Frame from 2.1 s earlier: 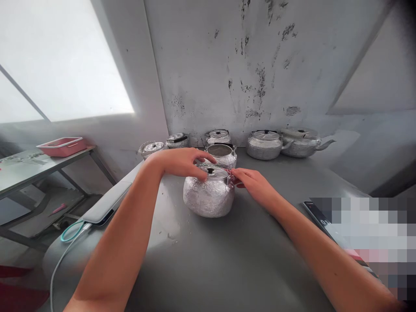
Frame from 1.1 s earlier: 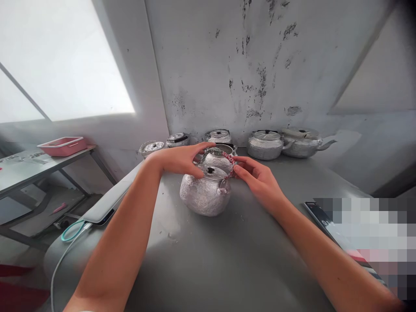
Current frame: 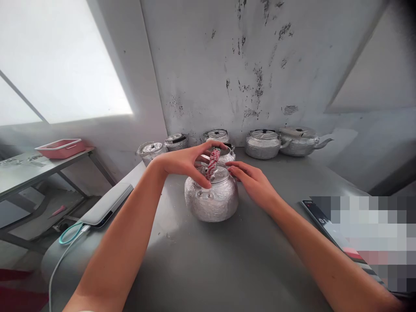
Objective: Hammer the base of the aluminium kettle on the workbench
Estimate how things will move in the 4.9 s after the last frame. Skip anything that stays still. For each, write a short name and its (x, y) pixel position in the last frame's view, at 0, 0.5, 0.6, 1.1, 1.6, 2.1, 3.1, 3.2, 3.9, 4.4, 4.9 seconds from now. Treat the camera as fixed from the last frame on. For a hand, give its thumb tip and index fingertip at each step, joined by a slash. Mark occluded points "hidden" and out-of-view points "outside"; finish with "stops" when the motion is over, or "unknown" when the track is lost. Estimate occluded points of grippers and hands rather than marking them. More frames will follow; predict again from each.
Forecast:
aluminium kettle with cord-wrapped handle: (211, 197) (210, 199) (212, 200) (214, 193) (208, 190) (201, 195) (207, 190) (208, 191) (213, 198) (209, 200) (205, 197)
kettle lid with perforated strainer: (217, 174) (217, 175) (218, 175) (213, 174) (208, 173) (204, 172) (205, 169) (206, 170) (209, 175) (203, 176) (195, 178)
left hand: (211, 188)/(231, 149) (212, 184)/(227, 150) (213, 181)/(225, 150) (212, 167)/(217, 153) (211, 161)/(213, 154) (209, 158)/(211, 156) (207, 154)/(209, 151) (208, 154)/(209, 151) (199, 164)/(202, 157) (204, 168)/(200, 171) (206, 176)/(207, 169)
right hand: (231, 167)/(224, 165) (227, 169)/(217, 176) (227, 169)/(218, 180) (227, 169)/(219, 181) (228, 170)/(218, 183) (225, 173)/(218, 185) (226, 174)/(224, 173) (226, 173)/(224, 172) (226, 174)/(224, 173) (225, 173)/(224, 177) (224, 169)/(227, 179)

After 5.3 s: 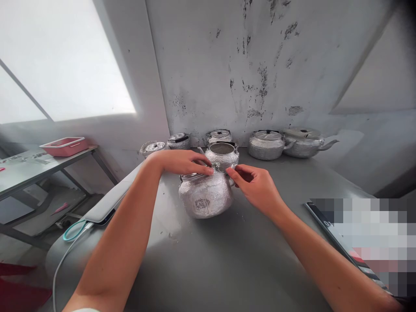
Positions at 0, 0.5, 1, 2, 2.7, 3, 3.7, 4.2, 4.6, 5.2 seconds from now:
aluminium kettle with cord-wrapped handle: (206, 194) (203, 196) (204, 198) (206, 202) (210, 202) (211, 202) (215, 208) (216, 208) (217, 204) (216, 188)
kettle lid with perforated strainer: (196, 176) (192, 177) (192, 179) (192, 179) (195, 176) (192, 153) (224, 144) (225, 148) stops
left hand: (213, 173)/(212, 167) (205, 175)/(207, 165) (208, 177)/(205, 166) (204, 182)/(209, 173) (203, 172)/(208, 166) (195, 148)/(198, 141) (237, 143)/(229, 134) (235, 154)/(228, 145) (231, 144)/(227, 142) (211, 165)/(213, 166)
right hand: (227, 169)/(231, 181) (226, 171)/(224, 176) (225, 173)/(224, 177) (227, 170)/(230, 181) (231, 168)/(233, 182) (233, 167)/(236, 183) (237, 180)/(241, 189) (237, 181)/(243, 190) (236, 173)/(252, 185) (237, 167)/(246, 178)

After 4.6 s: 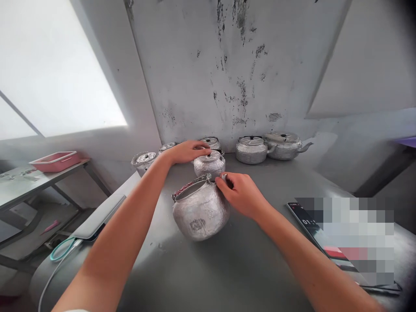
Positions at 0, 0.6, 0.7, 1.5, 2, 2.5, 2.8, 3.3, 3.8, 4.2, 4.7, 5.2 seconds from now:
aluminium kettle with cord-wrapped handle: (201, 211) (201, 195) (201, 195) (198, 187) (200, 189) (201, 191) (202, 192) (198, 191) (194, 189) (189, 186) stops
left hand: (213, 153)/(211, 151) (196, 174)/(200, 174) (192, 170)/(195, 171) (185, 173)/(189, 166) (188, 183)/(189, 164) (195, 188)/(196, 164) (200, 191)/(197, 165) (204, 189)/(194, 165) (197, 179)/(187, 163) (188, 168)/(184, 163) (184, 165)/(184, 163) (185, 166)/(185, 163)
right hand: (217, 179)/(232, 190) (219, 174)/(227, 184) (217, 175)/(225, 184) (222, 171)/(224, 180) (219, 184)/(223, 187) (219, 184)/(223, 187) (220, 183)/(225, 188) (225, 187)/(226, 184) (223, 187)/(224, 184) (220, 185)/(222, 186) (221, 186)/(220, 190) (222, 187)/(218, 188)

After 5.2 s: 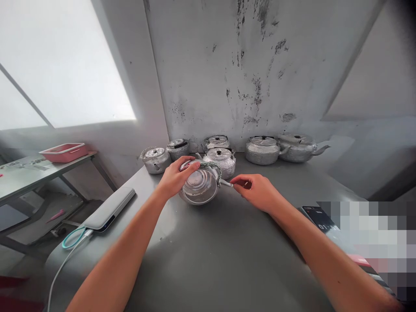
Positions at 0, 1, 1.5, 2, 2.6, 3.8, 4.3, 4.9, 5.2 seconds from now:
aluminium kettle with cord-wrapped handle: (198, 183) (199, 184) (207, 185) (209, 191) (208, 190) (213, 188) (207, 183) (214, 187) (215, 188)
wooden-handled hammer: hidden (283, 226) (283, 226) (283, 226) (283, 226) (297, 181) (251, 178) (243, 236) (245, 235)
left hand: (199, 162)/(198, 160) (200, 164)/(198, 161) (207, 175)/(206, 159) (216, 182)/(211, 165) (212, 178)/(211, 165) (212, 172)/(210, 163) (203, 166)/(203, 160) (216, 183)/(215, 166) (219, 188)/(219, 167)
right hand: (235, 186)/(230, 187) (234, 187)/(231, 188) (235, 192)/(235, 190) (231, 204)/(232, 204) (229, 207)/(227, 202) (274, 153)/(269, 159) (253, 193)/(266, 210) (227, 220)/(233, 233) (227, 220)/(234, 237)

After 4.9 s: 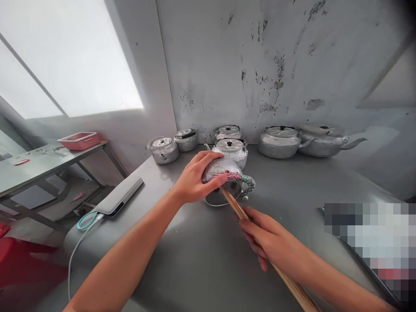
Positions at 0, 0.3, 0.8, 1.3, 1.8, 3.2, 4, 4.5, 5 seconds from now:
right hand: (237, 216)/(243, 230) (236, 216)/(243, 234) (238, 216)/(239, 232) (243, 222)/(241, 222) (241, 226)/(232, 213) (241, 220)/(238, 225) (240, 213)/(232, 216) (241, 213)/(232, 217) (239, 214)/(233, 226)

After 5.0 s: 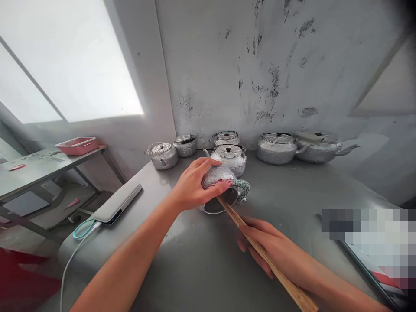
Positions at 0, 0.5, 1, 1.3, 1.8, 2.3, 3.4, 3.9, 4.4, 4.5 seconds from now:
left hand: (229, 185)/(224, 166) (227, 184)/(223, 163) (230, 186)/(226, 164) (228, 184)/(226, 164) (228, 182)/(225, 163) (228, 182)/(224, 163) (227, 180)/(224, 163) (227, 180)/(224, 163) (226, 178)/(223, 163) (225, 177)/(223, 162)
right hand: (239, 221)/(234, 233) (240, 223)/(241, 240) (235, 227)/(239, 245) (236, 223)/(238, 242) (236, 219)/(238, 240) (240, 221)/(241, 236) (234, 221)/(238, 241) (243, 213)/(242, 226) (241, 223)/(244, 232) (239, 226)/(239, 232)

